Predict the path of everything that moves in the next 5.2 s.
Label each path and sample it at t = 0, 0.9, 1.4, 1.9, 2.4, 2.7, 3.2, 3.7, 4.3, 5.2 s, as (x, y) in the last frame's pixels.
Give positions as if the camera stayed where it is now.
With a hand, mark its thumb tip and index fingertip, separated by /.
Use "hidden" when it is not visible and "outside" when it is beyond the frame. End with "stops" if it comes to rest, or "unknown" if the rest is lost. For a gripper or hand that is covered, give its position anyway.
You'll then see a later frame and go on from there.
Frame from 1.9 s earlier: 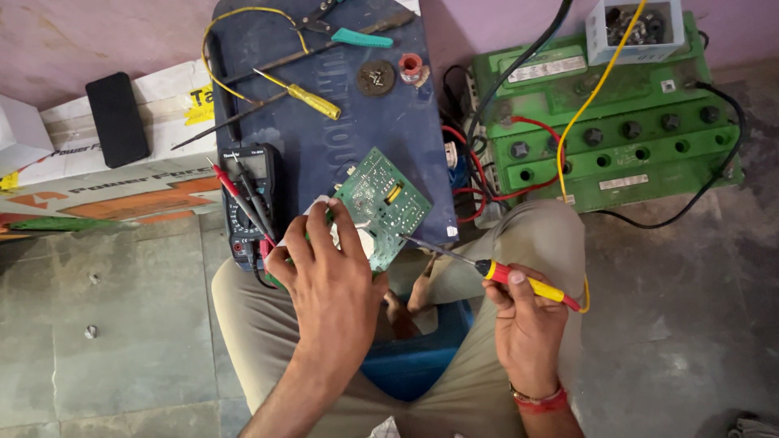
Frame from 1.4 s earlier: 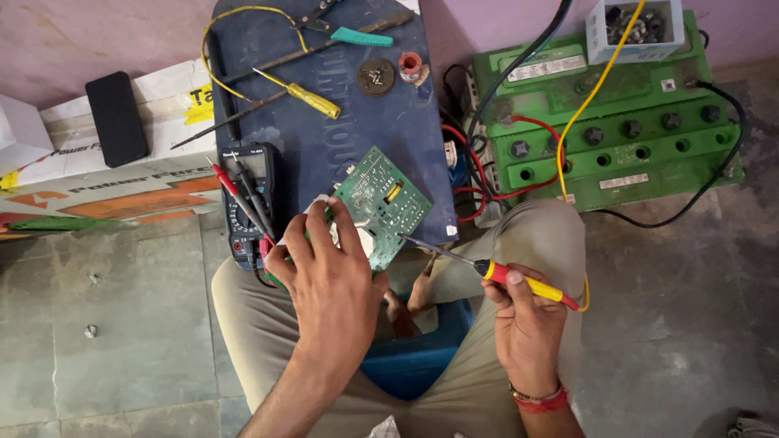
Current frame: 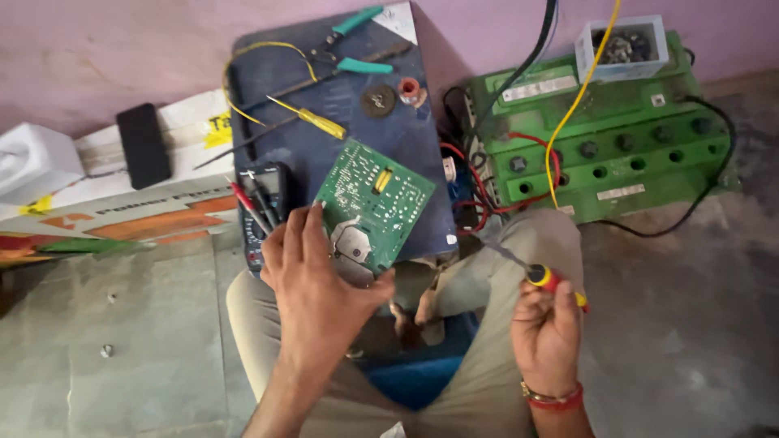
green circuit board: (363, 224) (376, 378) (312, 384) (334, 409) outside outside (311, 392) (345, 341) (292, 256) (363, 209)
red and yellow soldering iron: (544, 279) (620, 327) (692, 328) (764, 403) outside outside outside (417, 319) (555, 259) (590, 273)
left hand: (382, 274)/(317, 205) (346, 433)/(359, 323) outside/(247, 368) outside/(278, 372) outside/(336, 371) outside/(331, 435) outside/(297, 344) (357, 414)/(320, 297) (329, 322)/(232, 242) (352, 262)/(368, 171)
right hand: (568, 288)/(552, 280) (645, 350)/(624, 324) (710, 364)/(689, 325) outside/(767, 397) outside outside outside (372, 356)/(401, 362) (530, 288)/(556, 284) (624, 294)/(615, 285)

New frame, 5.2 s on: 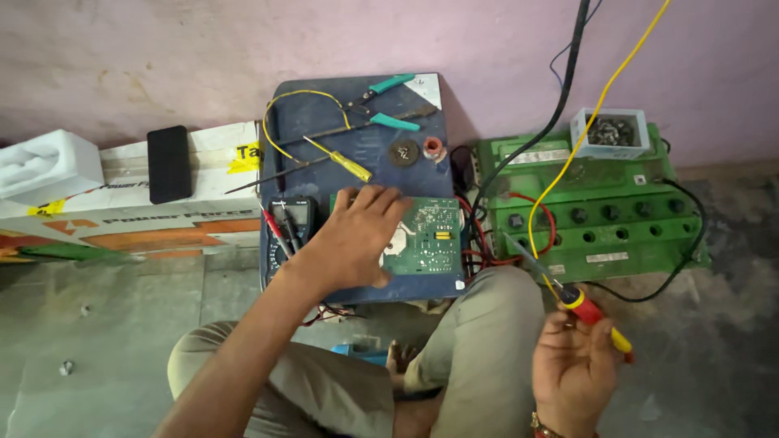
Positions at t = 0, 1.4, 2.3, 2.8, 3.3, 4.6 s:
green circuit board: (396, 234) (373, 238) stops
red and yellow soldering iron: (582, 307) (480, 335) (458, 344) (468, 346) (466, 344) (452, 349)
left hand: (379, 280)/(406, 202) (354, 249)/(356, 204) (352, 255)/(356, 205) (352, 256)/(357, 204) (355, 263)/(357, 205) (353, 251)/(356, 205)
right hand: (609, 325)/(602, 318) (487, 352)/(503, 341) (463, 363)/(476, 355) (471, 363)/(487, 354) (467, 361)/(484, 353) (456, 364)/(469, 359)

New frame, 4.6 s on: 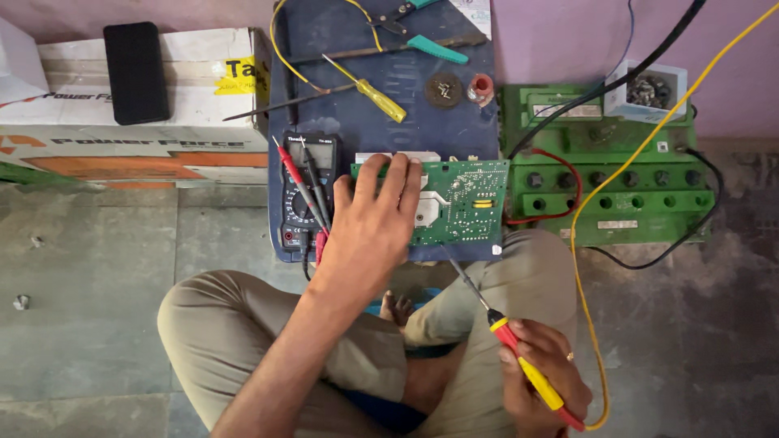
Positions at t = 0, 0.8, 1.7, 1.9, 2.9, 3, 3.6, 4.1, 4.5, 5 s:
red and yellow soldering iron: (503, 331) (502, 332) (502, 330) (502, 330) (501, 328) (501, 328) (551, 298) (541, 285) stops
left hand: (398, 215)/(409, 159) (398, 214)/(409, 160) (395, 216)/(408, 160) (395, 215)/(408, 159) (395, 214)/(406, 159) (394, 215)/(406, 159) (401, 205)/(410, 158) (399, 237)/(416, 158) (399, 243)/(416, 158) (404, 249)/(417, 159)
right hand: (505, 346)/(524, 345) (501, 346)/(524, 345) (501, 345)/(525, 344) (500, 344)/(524, 343) (500, 343)/(523, 341) (500, 343)/(523, 341) (570, 312)/(579, 303) (557, 298)/(570, 282) stops

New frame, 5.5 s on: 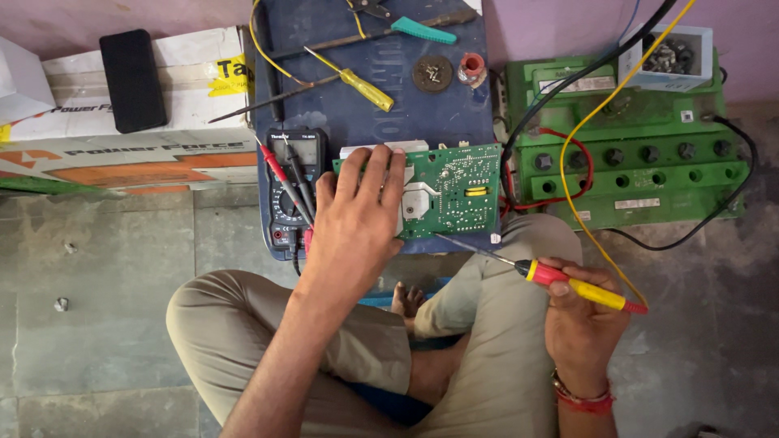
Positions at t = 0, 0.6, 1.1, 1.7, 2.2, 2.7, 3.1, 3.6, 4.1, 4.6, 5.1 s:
red and yellow soldering iron: (542, 274) (541, 275) (539, 274) (538, 274) (537, 274) (537, 275) (536, 277) (533, 279) (529, 287) (535, 283) (543, 277)
left hand: (395, 243)/(398, 151) (391, 240)/(398, 153) (387, 237)/(396, 153) (385, 237)/(395, 152) (387, 240)/(394, 153) (383, 227)/(394, 152) (381, 221)/(394, 150) (384, 233)/(393, 150) (384, 235)/(394, 150) (384, 232)/(392, 145) (384, 230)/(388, 134)
right hand: (558, 285)/(571, 271) (558, 286)/(570, 274) (557, 286)/(567, 276) (553, 286)/(565, 272) (553, 285)/(564, 272) (552, 286)/(564, 272) (551, 287)/(563, 275) (544, 293)/(560, 281) (538, 304)/(556, 294) (544, 301)/(564, 288) (555, 296)/(575, 287)

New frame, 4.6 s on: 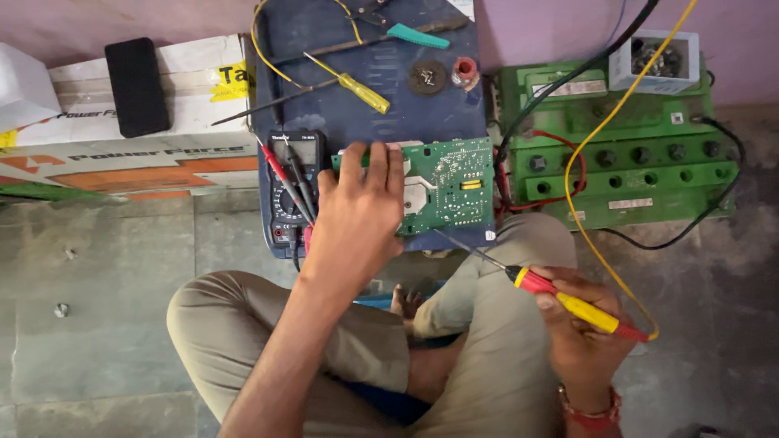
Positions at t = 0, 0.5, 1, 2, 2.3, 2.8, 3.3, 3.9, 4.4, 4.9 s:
green circuit board: (414, 189) (412, 181) (413, 176) (411, 173) (411, 183) (412, 173) (415, 174) (420, 185) (417, 192) (421, 192)
red and yellow soldering iron: (532, 281) (539, 274) (543, 270) (596, 269) (604, 247) (532, 149) stops
left hand: (383, 233)/(389, 147) (383, 231)/(385, 136) (388, 228)/(383, 138) (390, 230)/(380, 135) (386, 237)/(377, 164) (395, 208)/(390, 139) (409, 214)/(376, 124) (436, 246)/(412, 234) (454, 233)/(448, 219) (459, 230)/(455, 218)
right hand: (541, 298)/(560, 285) (552, 292)/(570, 283) (554, 285)/(574, 277) (620, 290)/(628, 281) (617, 279)/(634, 263) (511, 164)/(534, 150) (507, 157)/(541, 143) (510, 155)/(541, 144) stops

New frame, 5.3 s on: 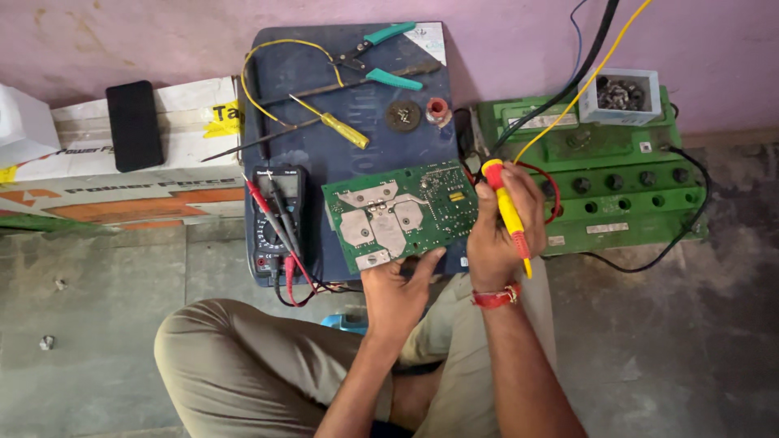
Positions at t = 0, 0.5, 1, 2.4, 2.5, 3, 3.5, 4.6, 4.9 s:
red and yellow soldering iron: (494, 176) (590, 250) (560, 281) (558, 273) (557, 274) (556, 271) (549, 273) (615, 218) (531, 173)
right hand: (483, 184)/(507, 171) (620, 264)/(619, 257) (581, 296)/(600, 291) (576, 285)/(599, 274) (576, 284)/(597, 276) (576, 283)/(595, 274) (568, 286)/(592, 271) (644, 234)/(644, 232) (554, 187)/(561, 179)

